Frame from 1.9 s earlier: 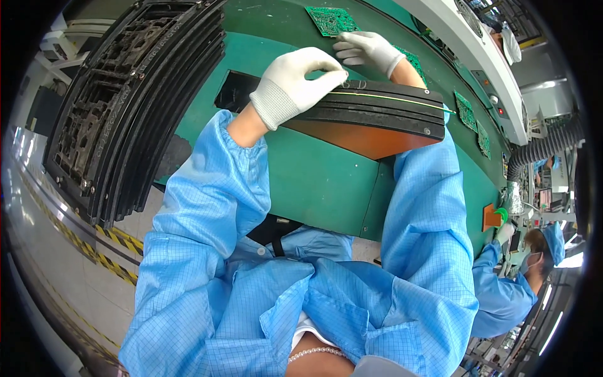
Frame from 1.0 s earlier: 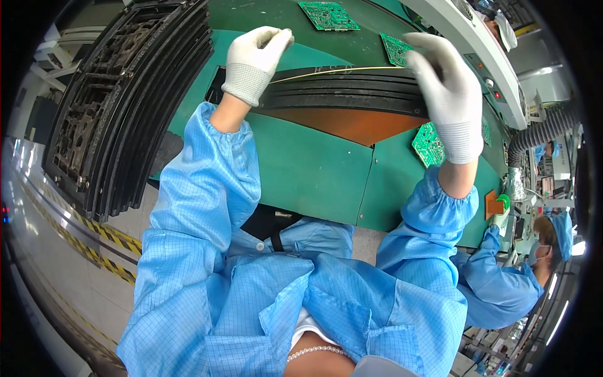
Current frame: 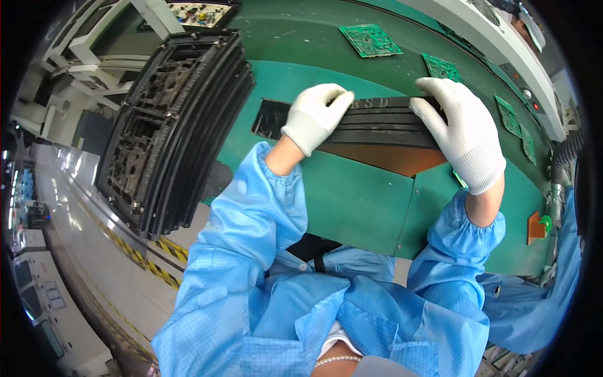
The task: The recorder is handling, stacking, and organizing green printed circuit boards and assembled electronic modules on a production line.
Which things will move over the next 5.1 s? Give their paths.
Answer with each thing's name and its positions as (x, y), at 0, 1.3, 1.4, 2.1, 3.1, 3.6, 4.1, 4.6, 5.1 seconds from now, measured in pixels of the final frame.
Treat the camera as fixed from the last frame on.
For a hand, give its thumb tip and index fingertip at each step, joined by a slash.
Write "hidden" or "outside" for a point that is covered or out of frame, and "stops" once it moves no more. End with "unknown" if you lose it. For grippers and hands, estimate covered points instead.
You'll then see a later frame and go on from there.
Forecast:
green circuit board: (370, 41) (386, 34) (388, 34) (412, 46) stops
green circuit board: (441, 69) (441, 69) (441, 69) (458, 76) (472, 84) stops
black circuit board carrier tray: (196, 13) (196, 13) (196, 13) (196, 13) (211, 19) (231, 14) (330, 6) (307, 20) (148, 103)
green and cream circuit board with components: hidden outside outside outside (198, 14) (220, 7) (198, 27) (166, 64) (126, 133)
green and cream circuit board with components: (207, 13) (207, 13) (207, 13) (207, 13) (233, 18) (253, 12) (237, 19) (211, 31) (161, 63)
left hand: (349, 97)/(343, 98) (364, 53)/(360, 35) (362, 49)/(358, 33) (445, 87)/(443, 73) (224, 47)/(220, 50) (260, 32)/(254, 30) (292, 10)/(303, 11) (134, 26)/(144, 43) (71, 171)/(74, 169)
right hand: (418, 105)/(426, 88) (389, 106)/(405, 104) (387, 107)/(404, 105) (391, 111)/(397, 105) (395, 114)/(413, 111) (389, 107)/(406, 109) (394, 98)/(410, 100) (396, 94)/(412, 92) (398, 93)/(416, 91)

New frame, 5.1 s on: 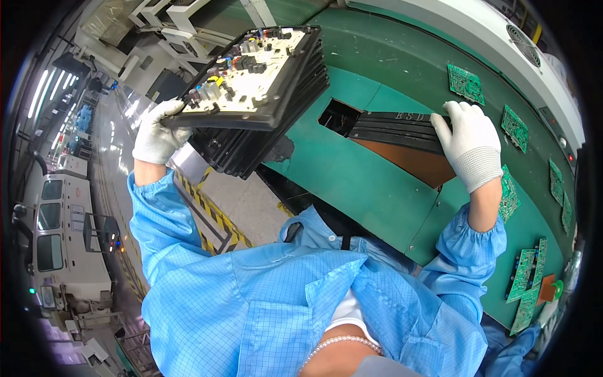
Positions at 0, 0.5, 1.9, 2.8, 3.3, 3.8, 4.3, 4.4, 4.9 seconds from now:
black circuit board carrier tray: (247, 77) (234, 89) (246, 86) stops
green and cream circuit board with components: (226, 92) (211, 105) (224, 101) (231, 103) (220, 106) stops
left hand: (171, 103)/(174, 103) (164, 118)/(172, 107) (178, 116)/(179, 98) (181, 118)/(187, 99) (177, 121)/(174, 110) (207, 153)/(195, 124) (185, 109)/(185, 95) (190, 108)/(191, 93) (189, 105)/(189, 92)
right hand: (435, 116)/(452, 119) (435, 115)/(449, 109) (444, 112)/(453, 100) (310, 26)/(309, 23) (248, 65)/(244, 50) (219, 161)/(211, 137) (271, 68)/(270, 57) (270, 77)/(266, 64) (264, 80)/(268, 72)

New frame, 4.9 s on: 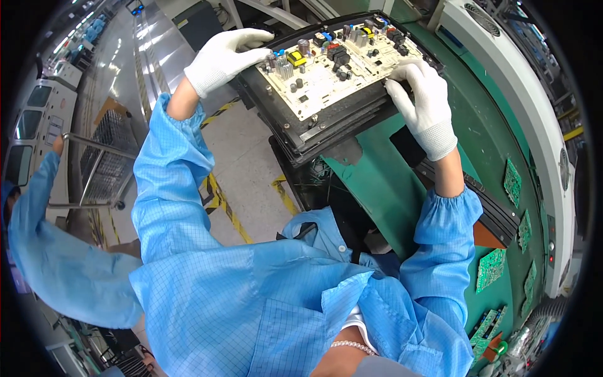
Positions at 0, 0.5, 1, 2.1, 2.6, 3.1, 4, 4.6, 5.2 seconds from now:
green and cream circuit board with components: (379, 49) (379, 49) (379, 49) (379, 49) (379, 49) (379, 49) (379, 49) (379, 49) (365, 41)
left hand: (265, 54)/(268, 37) (270, 48)/(276, 34) (305, 27)/(300, 23) (362, 15)/(363, 7) (375, 14)/(368, 4) (407, 41)/(398, 30) (417, 73)/(404, 44) (422, 65)/(410, 46) (339, 36)/(329, 16)
right hand: (388, 85)/(395, 79) (396, 88)/(399, 76) (390, 98)/(398, 77) (386, 106)/(393, 77) (382, 105)/(392, 76) (386, 110)/(392, 74) (377, 159)/(390, 131) (399, 159)/(401, 139) (397, 169)/(405, 136)

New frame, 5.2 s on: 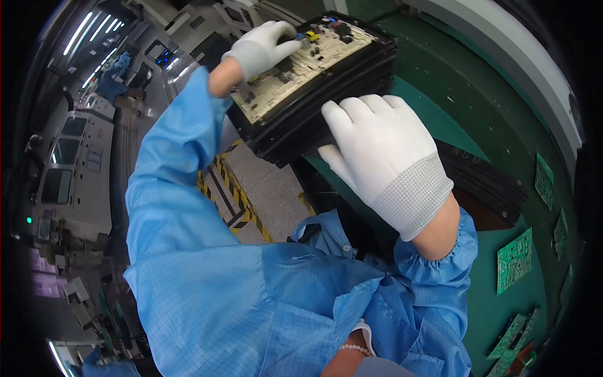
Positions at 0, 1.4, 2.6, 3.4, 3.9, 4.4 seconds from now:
green and cream circuit board with components: (271, 85) (261, 113) (437, 210) (434, 154) (441, 190) (441, 171)
green and cream circuit board with components: (332, 45) outside (462, 210) (483, 163) (473, 198) (348, 51)
left hand: (302, 47)/(295, 32) outside (415, 214)/(439, 197) (445, 149)/(447, 144) (428, 185)/(447, 176) (370, 98)/(376, 68)
right hand: (338, 149)/(341, 117) (441, 82)/(459, 15) (463, 223)/(468, 192) unknown

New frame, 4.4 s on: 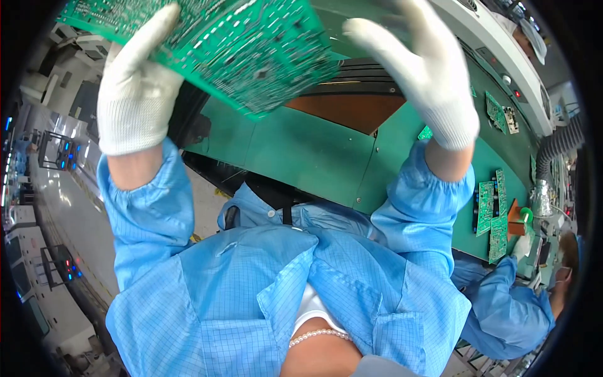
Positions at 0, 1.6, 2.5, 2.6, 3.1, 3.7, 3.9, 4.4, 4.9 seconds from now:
green and cream circuit board with components: (259, 52) (363, 125) (425, 56) (422, 58) (417, 56) stops
green and cream circuit board with components: (132, 17) (271, 130) (306, 49) (306, 50) (299, 45) (353, 19) stops
thin cream board edge strip: (203, 85) (345, 70) stops
left hand: (177, 46)/(170, 16) (291, 193)/(286, 110) (283, 42)/(300, 43) (283, 42)/(301, 44) (281, 39)/(297, 37) (301, 41)/(302, 45) (307, 45)/(305, 45) (268, 71)/(271, 51) (95, 132)/(122, 133)
right hand: (354, 28)/outside (397, 148)/(377, 114) (431, 47)/(436, 50) (432, 50)/(441, 52) (330, 60)/(327, 65) (381, 29)/(379, 36) (384, 16)/(380, 20) unknown

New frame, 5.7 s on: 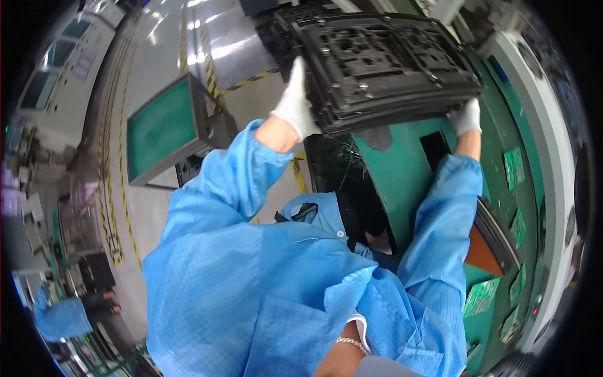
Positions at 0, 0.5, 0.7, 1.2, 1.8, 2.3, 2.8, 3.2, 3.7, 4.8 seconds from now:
black circuit board carrier tray: (391, 57) (364, 64) (347, 73) (346, 69) (279, 75) (226, 93) (233, 81) (279, 71) stops
stack of black carrier trays: (391, 90) (365, 100) (352, 104) (351, 101) (295, 112) (239, 117) (243, 103) (316, 89) stops
left hand: (297, 58)/(331, 79) (266, 72)/(288, 77) (246, 95)/(268, 92) (245, 95)/(263, 92) (184, 131)/(197, 122) (169, 137)/(179, 127) (171, 140)/(166, 129) (254, 37)/(244, 24) (471, 128)/(478, 119) (414, 157)/(411, 153)
right hand: (468, 85)/(453, 79) (445, 112)/(444, 105) (431, 131)/(440, 117) (436, 131)/(440, 117) (376, 96)/(364, 91) (299, 77)/(289, 83) (293, 96)/(290, 99) (389, 166)/(392, 161) (416, 205)/(417, 204) (476, 232)/(489, 212)

